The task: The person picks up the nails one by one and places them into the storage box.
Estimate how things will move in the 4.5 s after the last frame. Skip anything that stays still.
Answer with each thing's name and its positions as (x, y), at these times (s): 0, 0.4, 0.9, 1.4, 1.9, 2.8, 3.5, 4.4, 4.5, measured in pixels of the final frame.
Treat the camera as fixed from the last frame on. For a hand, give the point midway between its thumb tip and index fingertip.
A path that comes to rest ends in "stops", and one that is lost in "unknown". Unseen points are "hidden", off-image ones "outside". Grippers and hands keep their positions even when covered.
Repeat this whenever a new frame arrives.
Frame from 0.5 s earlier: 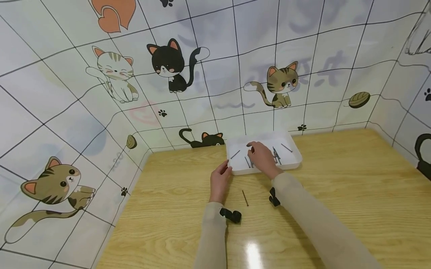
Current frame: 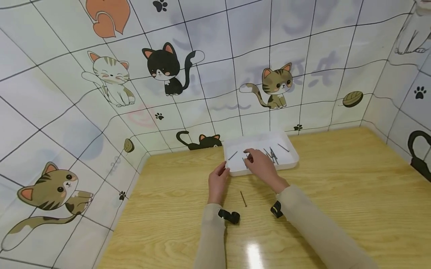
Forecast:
dark metal nail: (243, 199) (243, 199) (243, 199) hidden hidden hidden (244, 172) (255, 150) (255, 150)
right hand: (247, 156) (246, 172) (244, 188) (241, 194) (240, 194) (243, 191) (245, 174) (255, 149) (255, 149)

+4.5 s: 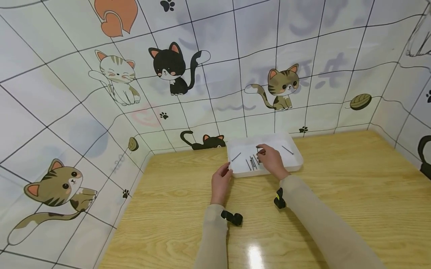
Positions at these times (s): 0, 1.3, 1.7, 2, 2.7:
right hand: (259, 151) (263, 160) stops

